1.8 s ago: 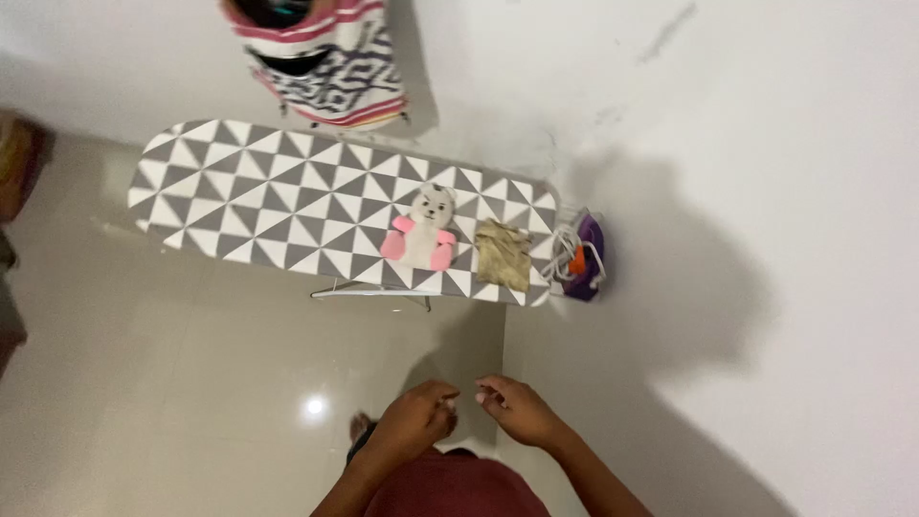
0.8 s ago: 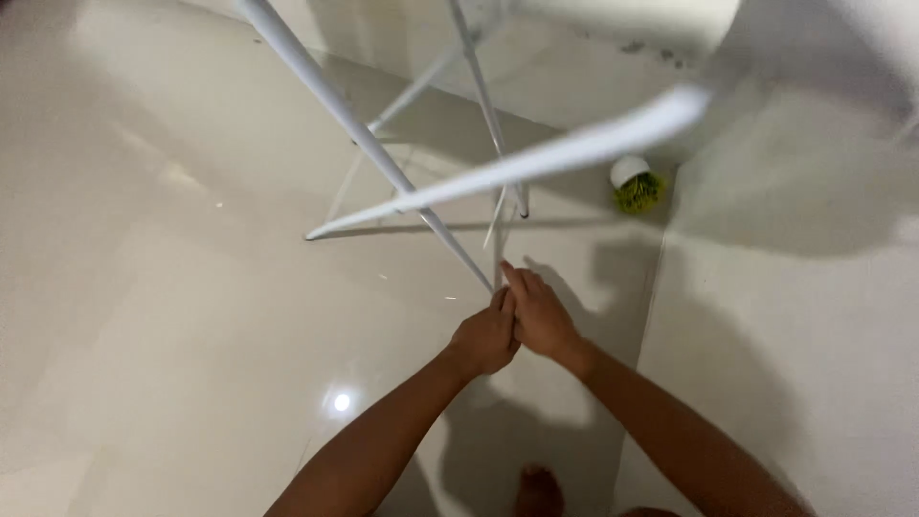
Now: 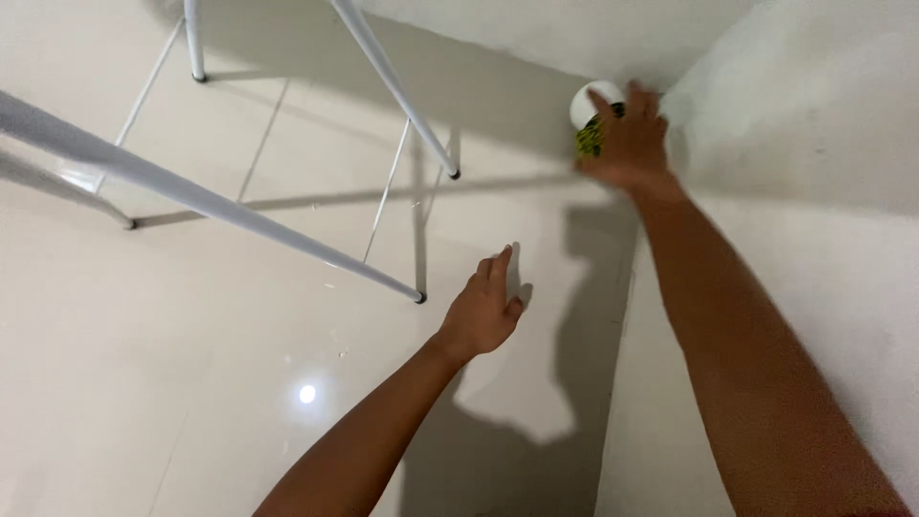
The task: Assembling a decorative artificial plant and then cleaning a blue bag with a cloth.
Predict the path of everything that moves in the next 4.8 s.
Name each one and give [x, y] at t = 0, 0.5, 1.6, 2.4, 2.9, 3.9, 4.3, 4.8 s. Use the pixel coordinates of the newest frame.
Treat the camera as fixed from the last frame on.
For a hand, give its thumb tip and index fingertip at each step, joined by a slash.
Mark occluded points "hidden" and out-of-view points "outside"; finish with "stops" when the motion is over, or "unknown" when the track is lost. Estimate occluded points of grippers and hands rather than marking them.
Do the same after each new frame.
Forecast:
green and yellow artificial foliage ball: [596, 138] [552, 123] [548, 198] [487, 293] [474, 391] outside outside outside
small white pot: [593, 103] [616, 180] hidden [421, 285] [405, 302] hidden hidden hidden
left hand: [514, 303]/[503, 248] [530, 279]/[508, 242] [604, 424]/[618, 332] [393, 287]/[444, 280] [390, 259]/[443, 268] outside outside outside
right hand: [573, 169]/[592, 91] [571, 142]/[607, 92] [541, 233]/[551, 192] [497, 320]/[502, 277] [512, 375]/[505, 346] unknown

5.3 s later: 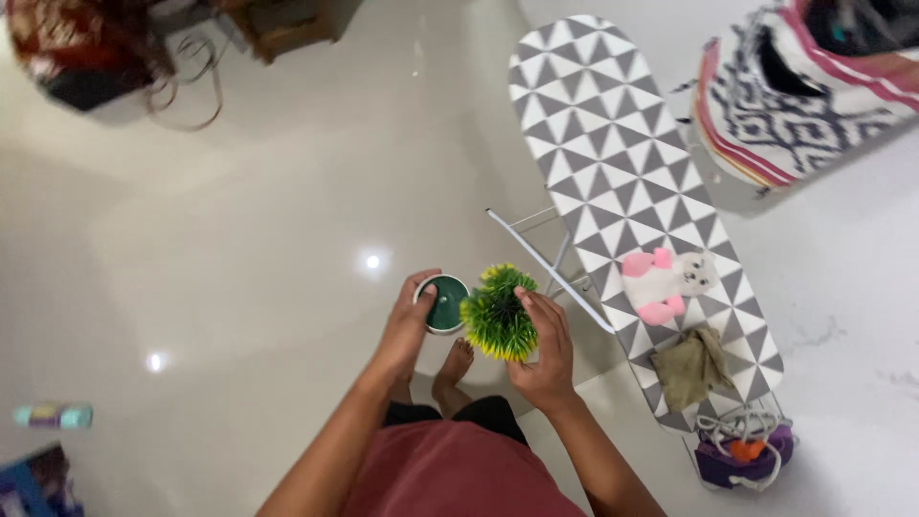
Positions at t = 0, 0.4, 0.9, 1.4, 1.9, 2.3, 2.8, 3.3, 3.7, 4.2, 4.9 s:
green and yellow artificial foliage ball: [501, 312] [647, 247] [679, 238] [665, 189] [665, 189] [665, 189] [665, 189] [665, 189] [665, 189] [665, 189] [660, 214]
small white pot: [442, 303] [602, 227] [630, 228] [622, 207] stops
small artificial leaf sprig: hidden [440, 301] [440, 301] [440, 301] [440, 301] [440, 301] [436, 279] [399, 214] [386, 197] [493, 266] [721, 313]
left hand: [432, 287]/[440, 274] [584, 221]/[579, 213] [597, 231]/[585, 206] [588, 225]/[590, 219] [434, 328]/[435, 330] [434, 325]/[434, 327] [422, 287]/[428, 286] [387, 223]/[395, 228] [381, 205]/[384, 207] [477, 257]/[479, 261] [652, 212]/[645, 197]
right hand: [505, 336]/[523, 302] [619, 266]/[670, 239] [642, 258]/[693, 237] [640, 240]/[661, 223] [463, 329]/[465, 325] [455, 321]/[447, 315] [442, 281]/[440, 275] [395, 221]/[397, 188] [390, 217]/[413, 171] [479, 268]/[487, 243] [703, 308]/[717, 299]

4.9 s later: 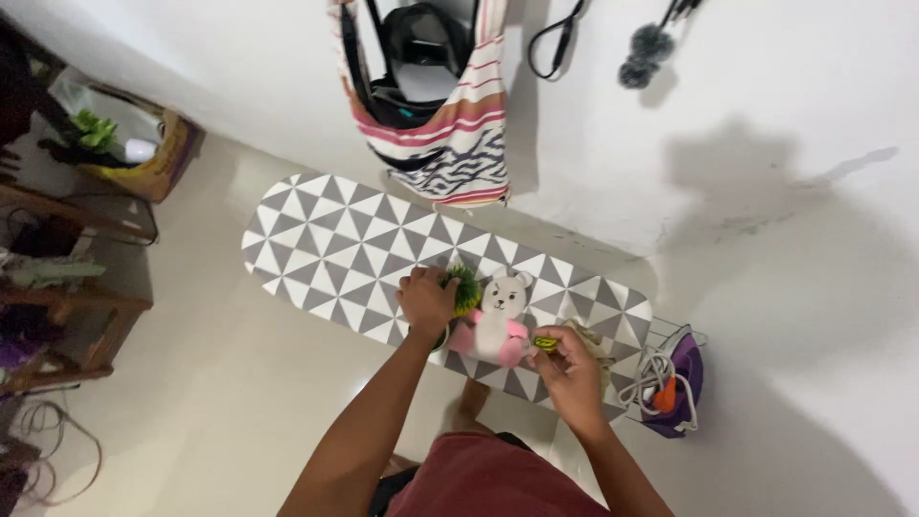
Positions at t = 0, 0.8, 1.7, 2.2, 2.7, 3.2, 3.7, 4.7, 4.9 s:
green and yellow artificial foliage ball: [458, 289] [336, 245] [271, 328] [267, 324] [278, 311] [271, 309] [250, 307] [261, 301] [262, 294]
small artificial leaf sprig: [546, 343] [449, 273] [324, 284] [394, 255] [382, 252] [339, 270] [365, 282] [369, 287] hidden
left hand: [456, 283]/[443, 276] [327, 264]/[322, 252] [285, 304]/[253, 298] [297, 315]/[250, 321] [306, 315]/[253, 318] [308, 314]/[255, 324] [303, 328]/[254, 342] [313, 321]/[269, 338] [316, 318]/[277, 329]
right hand: [532, 352]/[535, 335] [445, 293]/[465, 255] [330, 302]/[321, 269] [409, 278]/[392, 245] [389, 280]/[354, 229] [353, 297]/[333, 266] [377, 351]/[330, 291] [370, 341]/[335, 296] [363, 327]/[332, 297]

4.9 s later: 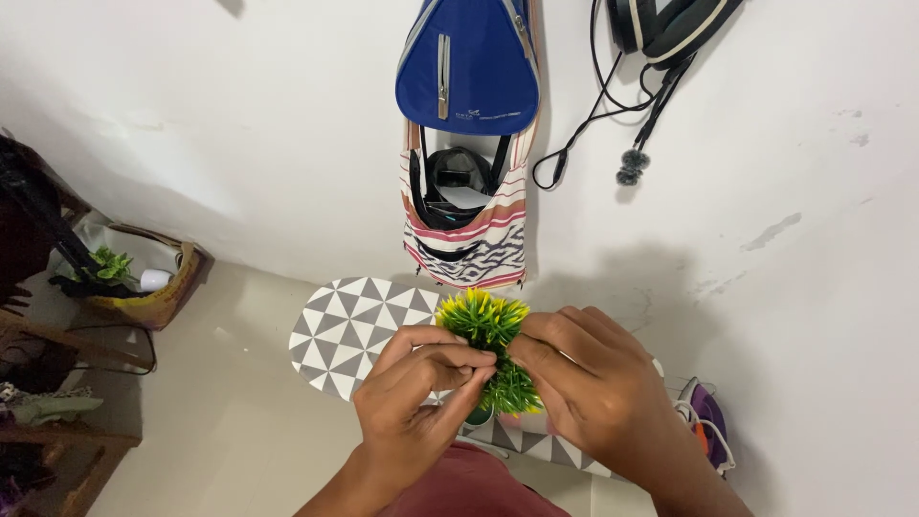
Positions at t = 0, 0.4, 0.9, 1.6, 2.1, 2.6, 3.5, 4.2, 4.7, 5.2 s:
green and yellow artificial foliage ball: [487, 349] [495, 341] [496, 342] [507, 345] [547, 388] [525, 373] [376, 319] [393, 308] [345, 323] [171, 346]
small white pot: [478, 416] [478, 416] [478, 416] [478, 416] [478, 416] [473, 384] [354, 355] [350, 358] [316, 389] [117, 408]
left hand: [487, 370]/[466, 380] [500, 359]/[475, 370] [491, 356]/[466, 366] [472, 343]/[489, 343] [476, 438]/[455, 373] [482, 415]/[470, 357] [405, 377]/[394, 309] [409, 360]/[407, 304] [374, 368]/[279, 301] [195, 400]/[96, 352]
right hand: [529, 373]/[519, 351] [530, 366]/[521, 337] [517, 354]/[512, 325] [479, 378]/[510, 313] [557, 387]/[551, 360] [514, 392]/[524, 342] [384, 367]/[350, 291] [430, 335]/[458, 226] [374, 383]/[398, 293] [205, 368]/[214, 290]

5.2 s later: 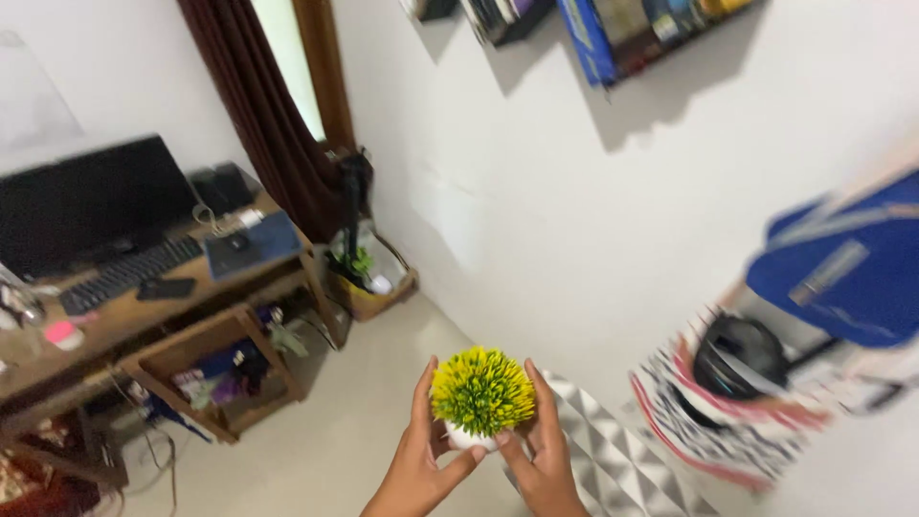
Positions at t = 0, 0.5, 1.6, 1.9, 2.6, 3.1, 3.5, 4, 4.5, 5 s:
green and yellow artificial foliage ball: [482, 391] [377, 274] outside outside outside outside outside outside outside hidden
small white pot: [472, 435] [374, 311] outside outside outside outside outside outside outside hidden
left hand: [481, 451]/[430, 357] [387, 312]/[342, 245] outside outside outside [535, 3]/outside outside [511, 12]/outside [433, 209]/[420, 226] [395, 250]/[404, 264]
right hand: [500, 429]/[531, 366] [410, 312]/[432, 279] outside outside [519, 12]/outside [534, 13]/outside [534, 3]/outside [514, 21]/outside [444, 210]/[437, 209] [375, 300]/[389, 288]

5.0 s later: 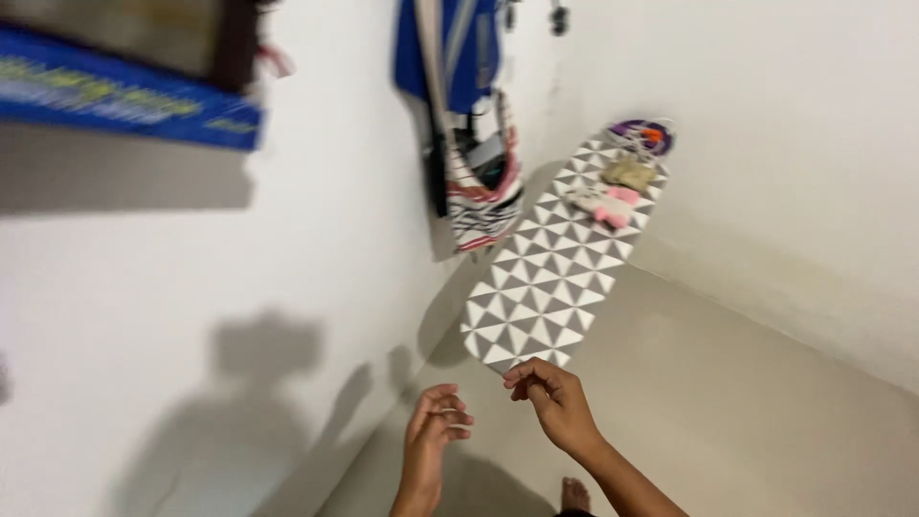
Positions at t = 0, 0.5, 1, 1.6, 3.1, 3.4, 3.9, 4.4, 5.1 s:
beige cloth: [629, 174] [629, 174] [629, 174] [629, 174] [535, 65] outside outside outside [422, 18]
left hand: [443, 411]/[457, 390] [647, 339]/[659, 340] [621, 308]/[629, 311] [598, 204]/[599, 213] [482, 73]/[469, 58] outside outside outside outside
right hand: [534, 389]/[511, 380] [718, 356]/[696, 352] [679, 307]/[668, 309] [624, 215]/[614, 218] [542, 78]/[516, 56] [425, 14]/outside [426, 18]/outside outside [431, 61]/[420, 26]

